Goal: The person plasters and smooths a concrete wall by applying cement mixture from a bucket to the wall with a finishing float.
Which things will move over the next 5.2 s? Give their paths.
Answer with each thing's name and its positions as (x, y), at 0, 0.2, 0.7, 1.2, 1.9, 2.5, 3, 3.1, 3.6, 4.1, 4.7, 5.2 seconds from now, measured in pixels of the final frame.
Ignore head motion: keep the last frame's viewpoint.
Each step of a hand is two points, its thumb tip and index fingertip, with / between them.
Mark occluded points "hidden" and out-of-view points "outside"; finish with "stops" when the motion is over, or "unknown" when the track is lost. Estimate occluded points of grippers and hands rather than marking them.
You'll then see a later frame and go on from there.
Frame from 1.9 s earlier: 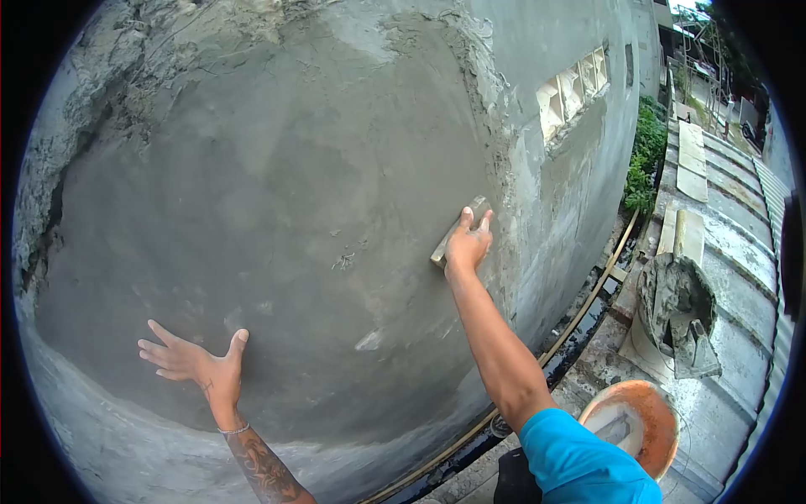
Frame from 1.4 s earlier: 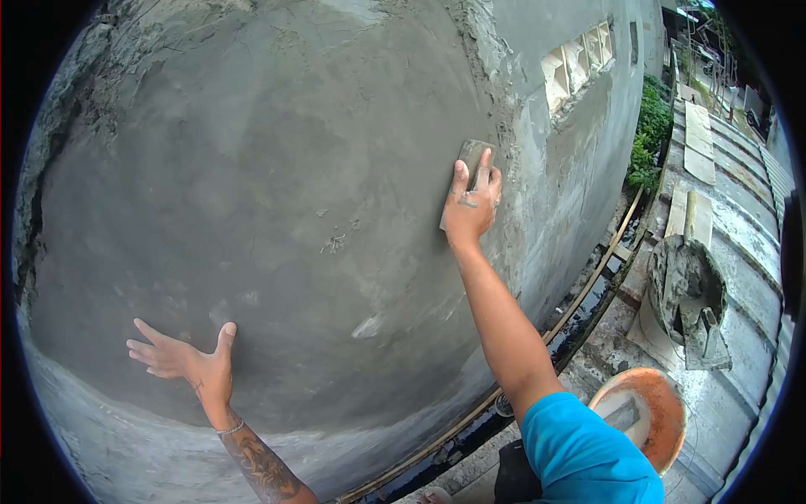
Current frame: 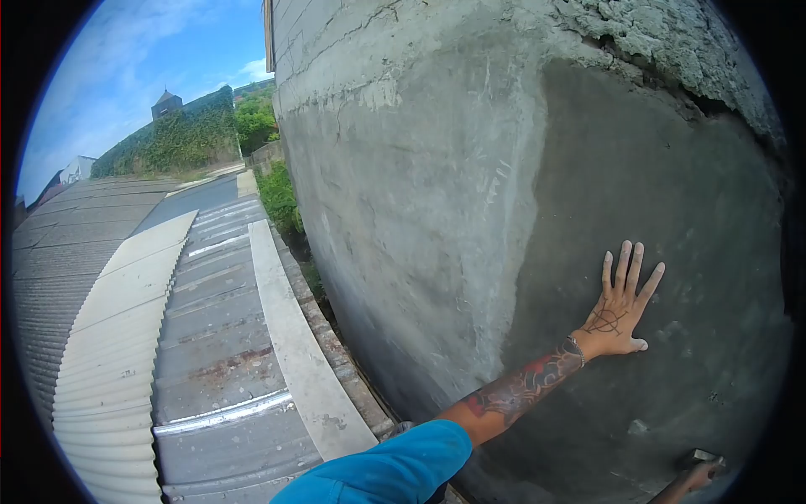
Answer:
rectangular cement-covered finishing float: (703, 462) (749, 413) (676, 474) (668, 482) (712, 464) hidden (619, 502) outside hidden outside outside outside
left hand: (643, 344)/(660, 261) (643, 342)/(660, 261) (643, 344)/(660, 263) (647, 350)/(665, 272) (646, 346)/(664, 270) (648, 348)/(667, 271) (650, 342)/(669, 269) (651, 347)/(672, 274) (645, 336)/(659, 261) (631, 331)/(612, 293) (639, 331)/(626, 289) (632, 328)/(622, 281)

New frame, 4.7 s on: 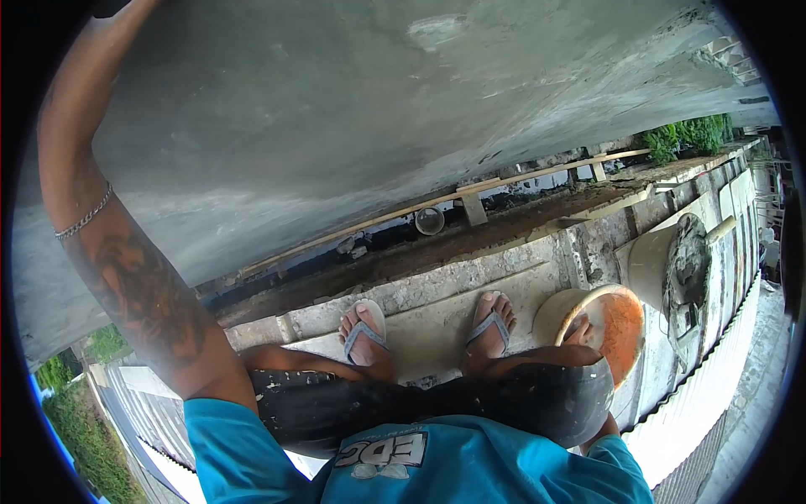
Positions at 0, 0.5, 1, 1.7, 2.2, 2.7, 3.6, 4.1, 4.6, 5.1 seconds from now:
rectangular cement-covered finishing float: (577, 329) (588, 323) (623, 358) (574, 335) (604, 340) (624, 349) hidden hidden hidden hidden
right hand: (560, 338)/(586, 315) (571, 341)/(595, 315) (617, 354)/(635, 338) (552, 340)/(580, 318) (583, 369)/(616, 337) (606, 361)/(642, 335) unknown

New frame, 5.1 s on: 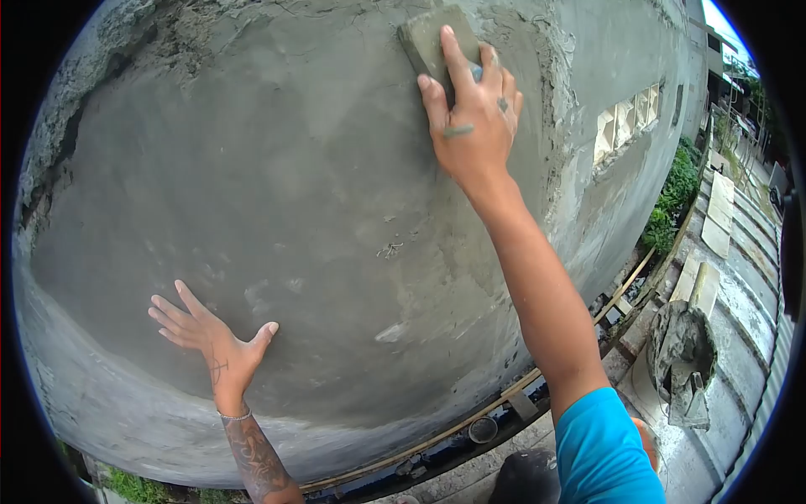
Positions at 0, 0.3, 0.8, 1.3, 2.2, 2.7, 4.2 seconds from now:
rectangular cement-covered finishing float: (445, 66) (497, 241) (497, 282) (485, 127) (494, 295) (499, 283) (482, 276)
right hand: (427, 81)/(448, 35) (480, 242)/(508, 220) (490, 278)/(513, 264) (460, 130)/(495, 100) (488, 282)/(515, 273) (495, 278)/(520, 269) (464, 287)/(483, 262)

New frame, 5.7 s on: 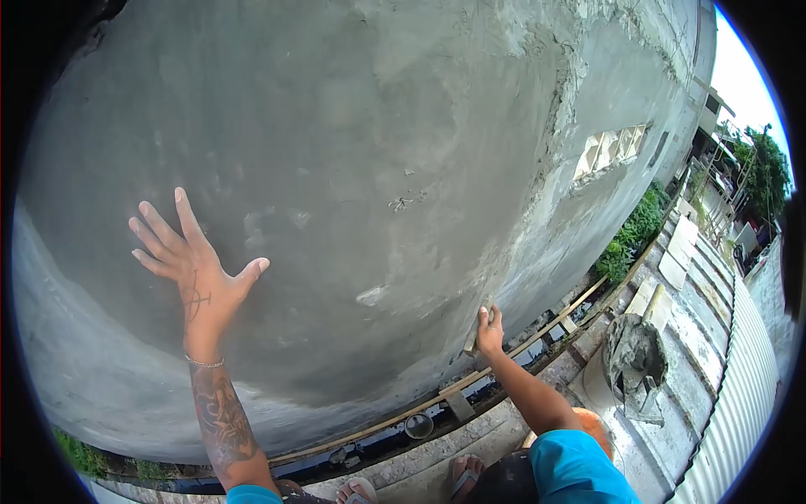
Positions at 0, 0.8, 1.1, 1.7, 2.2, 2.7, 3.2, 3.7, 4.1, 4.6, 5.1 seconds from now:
rectangular cement-covered finishing float: (477, 329) (546, 452) (545, 457) (613, 408) (561, 115) (532, 188) (544, 164) (555, 123) (562, 102) (510, 246) (522, 221)
right hand: (482, 309)/(495, 304) (538, 447)/(557, 436) (531, 454)/(553, 435) (602, 415)/(615, 384) (558, 98)/(579, 89) (523, 176)/(543, 162) (535, 153)/(553, 136) (553, 104)/(570, 92) (555, 82)/(572, 68) (507, 229)/(522, 217) (525, 205)/(538, 197)

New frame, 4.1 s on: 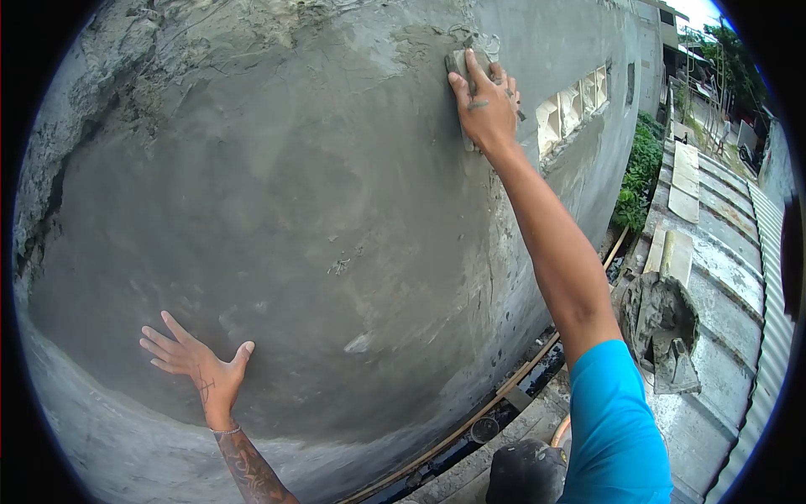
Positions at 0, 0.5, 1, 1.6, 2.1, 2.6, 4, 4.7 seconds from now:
rectangular cement-covered finishing float: (471, 94) (487, 253) (491, 224) (498, 315) (557, 374) (587, 446) (544, 293) (473, 226)
right hand: (453, 77)/(469, 52) (479, 237)/(492, 219) (488, 207)/(501, 192) (511, 294)/(504, 293) (545, 363)/(556, 335) (577, 452)/(586, 433) (531, 291)/(546, 257) (484, 203)/(501, 203)

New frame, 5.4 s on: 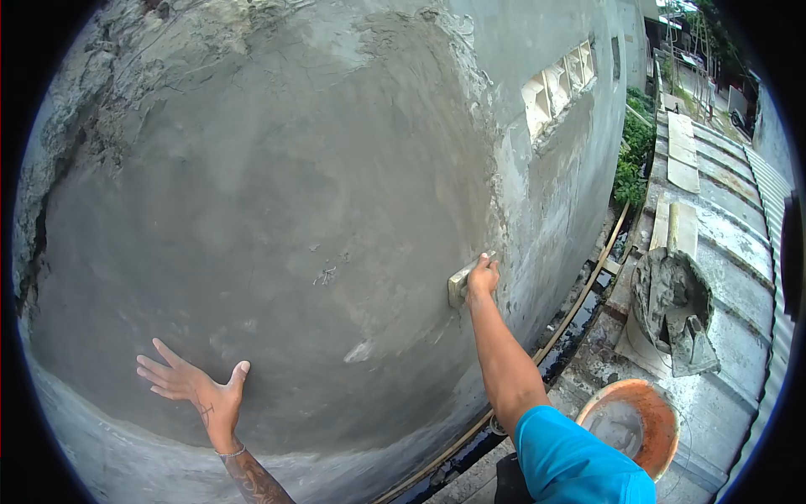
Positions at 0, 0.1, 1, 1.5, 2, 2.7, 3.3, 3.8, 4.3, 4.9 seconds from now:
rectangular cement-covered finishing float: (467, 281) (462, 245) (393, 134) (419, 102) (422, 84) (439, 99) (436, 81) (472, 276) (406, 144) (510, 312)
right hand: (482, 246)/(496, 250) (479, 214)/(495, 222) (376, 127)/(409, 92) (396, 93)/(418, 57) (391, 63)/(414, 34) (417, 89)/(433, 56) (421, 50)/(443, 33) (481, 244)/(498, 242) (385, 105)/(420, 76) (510, 280)/(513, 288)

